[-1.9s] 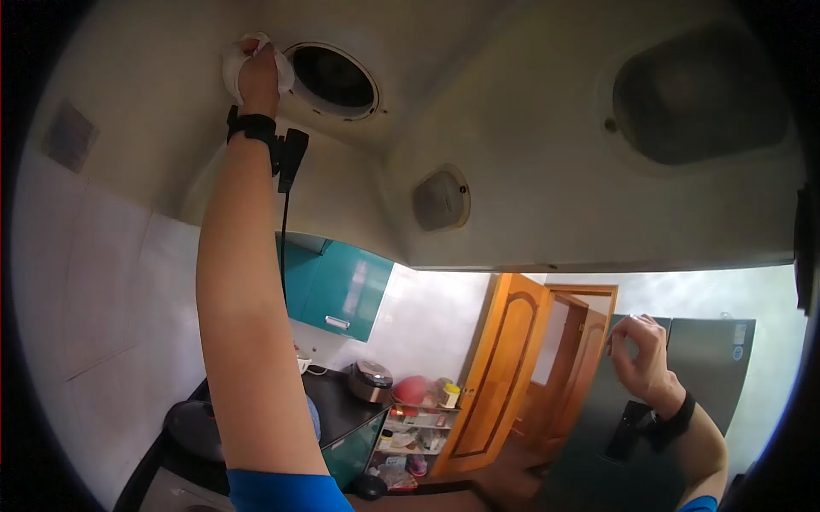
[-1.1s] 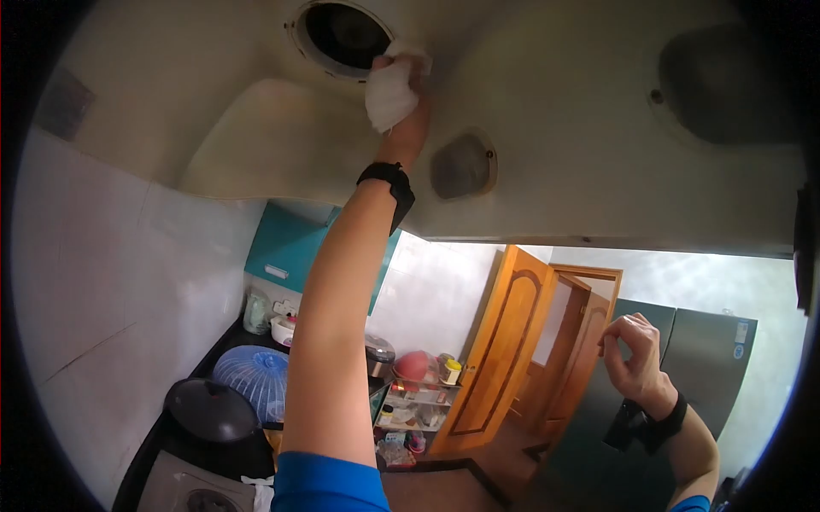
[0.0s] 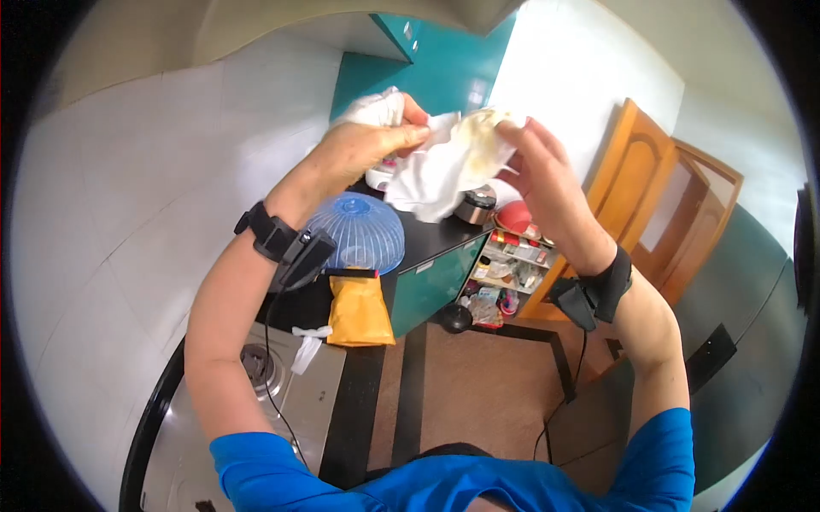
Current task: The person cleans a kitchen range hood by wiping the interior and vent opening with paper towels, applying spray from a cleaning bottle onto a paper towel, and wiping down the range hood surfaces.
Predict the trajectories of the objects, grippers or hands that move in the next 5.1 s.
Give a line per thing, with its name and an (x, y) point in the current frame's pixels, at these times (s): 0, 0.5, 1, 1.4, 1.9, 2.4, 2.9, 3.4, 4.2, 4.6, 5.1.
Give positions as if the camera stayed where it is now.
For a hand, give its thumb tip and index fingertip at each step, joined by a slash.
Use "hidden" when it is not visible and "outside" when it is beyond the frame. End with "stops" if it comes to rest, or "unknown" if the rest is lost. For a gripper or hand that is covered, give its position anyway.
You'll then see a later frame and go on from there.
crumpled white paper towel: (447, 161) (488, 194) (437, 155) (225, 60) hidden hidden hidden hidden hidden hidden hidden
left hand: (423, 130)/(426, 125) (493, 192)/(498, 184) (429, 182)/(431, 159) (214, 50)/(211, 50) unknown
right hand: (509, 123)/(490, 124) (497, 158)/(481, 158) (447, 145)/(435, 148) (598, 218)/(593, 201) outside outside outside unknown

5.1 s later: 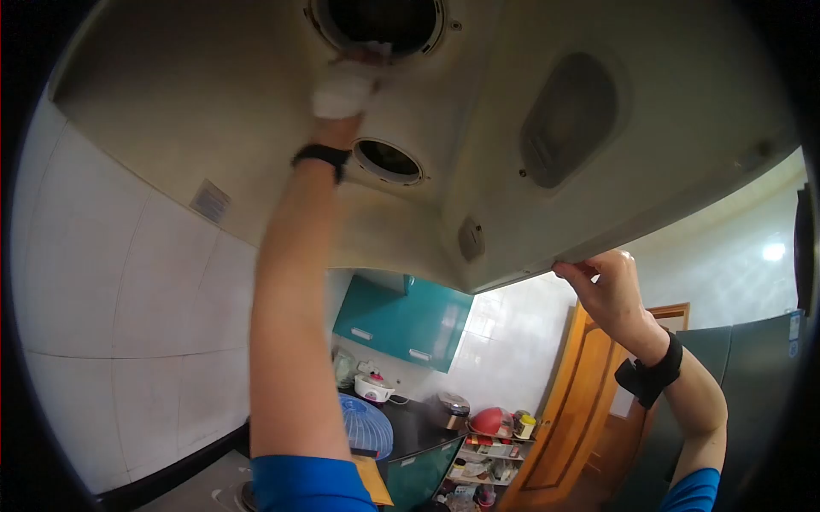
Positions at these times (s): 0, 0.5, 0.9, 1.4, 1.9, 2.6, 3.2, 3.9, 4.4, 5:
crumpled white paper towel: (373, 55) (429, 46) (473, 36) (408, 80) (452, 58) (474, 72) (438, 90) (471, 84) (440, 0) (304, 7)
left hand: (368, 79)/(376, 62) (430, 55)/(427, 40) (457, 20)/(439, 1) (410, 81)/(406, 62) (450, 71)/(454, 39) (461, 69)/(466, 44) (471, 90)/(478, 72) (452, 79)/(456, 55) (443, 25)/(453, 7) (301, 15)/(295, 11)
right hand: (558, 267)/(559, 261) (559, 263)/(557, 258) (554, 261)/(555, 257) (559, 261)/(558, 257) (557, 266)/(558, 260) (559, 266)/(558, 264) (576, 263)/(559, 280) (546, 190)/(518, 172) (539, 184)/(522, 160) (526, 197)/(517, 159)

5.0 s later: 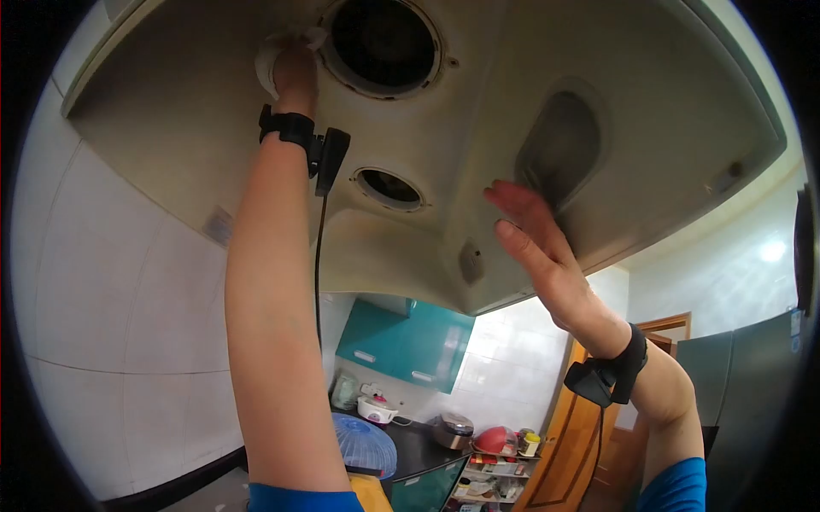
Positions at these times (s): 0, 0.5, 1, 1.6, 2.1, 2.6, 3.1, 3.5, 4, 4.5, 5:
crumpled white paper towel: (305, 41) (359, 12) (372, 20) (362, 23) (394, 34) (324, 46) (314, 27) (307, 38) (316, 20) (319, 37) (324, 31)
left hand: (302, 48)/(297, 44) (359, 25)/(343, 28) (374, 2)/outside (362, 30)/(355, 11) (384, 37)/(377, 13) (315, 57)/(313, 34) (296, 22)/(281, 2) (297, 44)/(294, 28) (303, 43)/(307, 18) (323, 42)/(309, 30) (325, 40)/(312, 28)
right hand: (504, 223)/(500, 187) (494, 235)/(490, 188) (495, 258)/(487, 213) (506, 255)/(497, 211) (504, 266)/(498, 222) (507, 253)/(495, 214) (502, 250)/(492, 215) (501, 253)/(494, 220) (507, 253)/(499, 223) (515, 252)/(507, 219) (515, 254)/(506, 223)

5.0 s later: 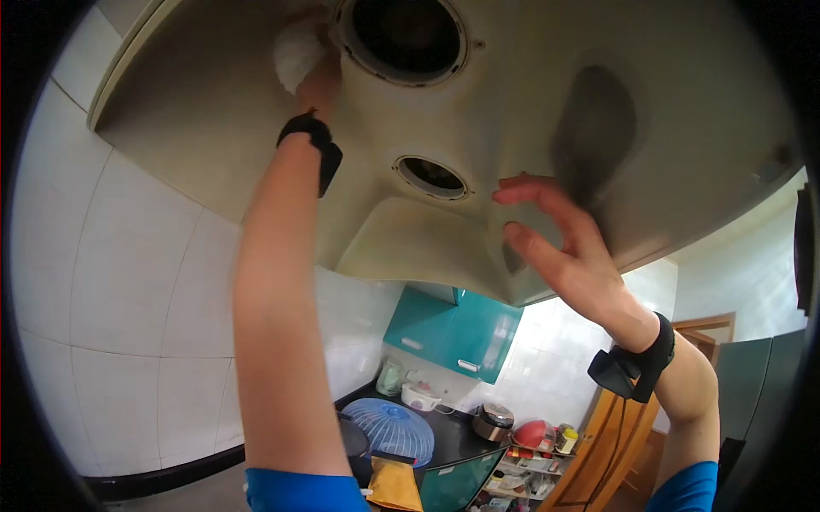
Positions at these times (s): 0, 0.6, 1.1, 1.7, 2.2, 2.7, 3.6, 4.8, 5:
crumpled white paper towel: (328, 28) (333, 59) (333, 74) (384, 84) (399, 102) (344, 67) (337, 60) (478, 219) (490, 267)
left hand: (329, 36)/(318, 27) (341, 75)/(334, 64) (338, 78)/(331, 77) (370, 74)/(358, 68) (396, 109)/(392, 98) (341, 69)/(341, 59) (336, 69)/(342, 59) (471, 208)/(478, 184) (492, 251)/(491, 229)
right hand: (514, 232)/(506, 199) (504, 230)/(500, 198) (510, 233)/(504, 200) (501, 232)/(498, 203) (496, 237)/(493, 209) (509, 275)/(501, 240) (508, 283)/(504, 256) (503, 315)/(494, 295) (520, 315)/(499, 285)

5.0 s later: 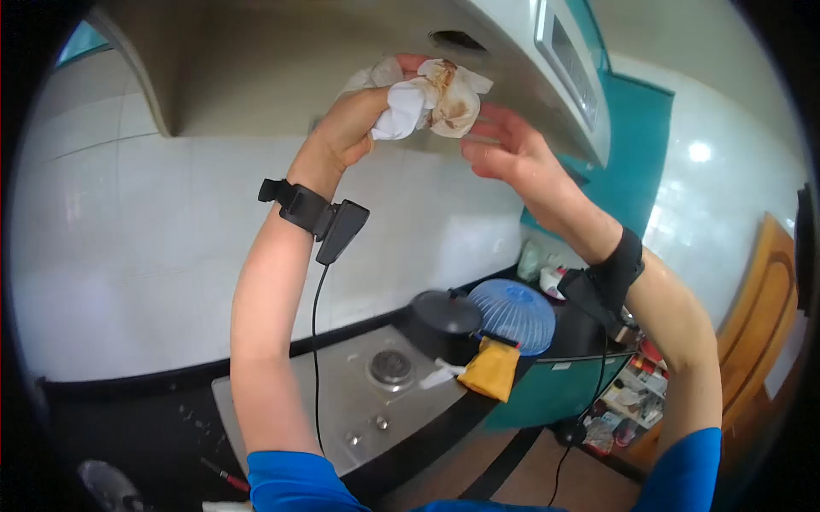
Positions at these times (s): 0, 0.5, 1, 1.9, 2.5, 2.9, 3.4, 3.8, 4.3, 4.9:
crumpled white paper towel: (433, 100) (344, 173) (267, 208) (258, 250) (362, 88) outside outside outside outside outside
left hand: (413, 84)/(426, 64) (301, 155)/(325, 168) (208, 201)/(214, 202) (255, 284)/(250, 255) (618, 110)/(561, 56) (411, 161)/(434, 149) (485, 12)/(553, 42) (513, 5)/(567, 25) (490, 13)/(561, 34) (517, 132)/(556, 115)
right hand: (472, 143)/(473, 118) (383, 160)/(378, 159) (323, 190)/(320, 190) (268, 213)/(254, 225) (372, 72)/(364, 71) outside outside outside outside outside

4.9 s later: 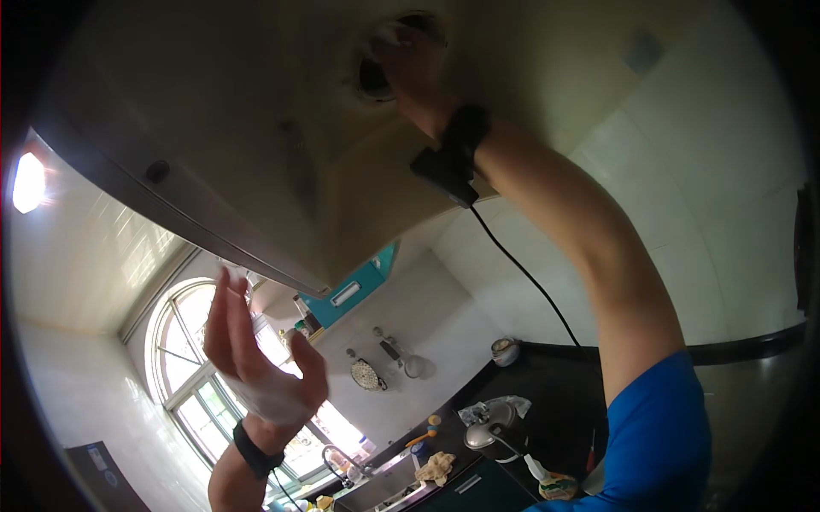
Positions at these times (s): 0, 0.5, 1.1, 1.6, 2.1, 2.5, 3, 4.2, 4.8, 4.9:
crumpled white paper towel: (391, 36) (397, 87) (413, 92) (383, 101) (432, 72) (417, 84) (430, 90) (426, 174) (477, 232) (478, 241)
left hand: (284, 325)/(227, 281) (391, 244)/(392, 215) (379, 246)/(380, 220) (366, 250)/(380, 217) (376, 249)/(380, 219) (368, 250)/(376, 220) (372, 252)/(380, 222) (382, 208)/(388, 198) (451, 219)/(450, 216) (456, 229)/(453, 221)
right hand: (375, 41)/(391, 32) (408, 104)/(392, 91) (426, 98)/(412, 83) (392, 105)/(387, 90) (440, 76)/(430, 69) (414, 99)/(405, 92) (432, 96)/(431, 78) (439, 163)/(433, 165) (488, 228)/(478, 212) (465, 232)/(472, 219)

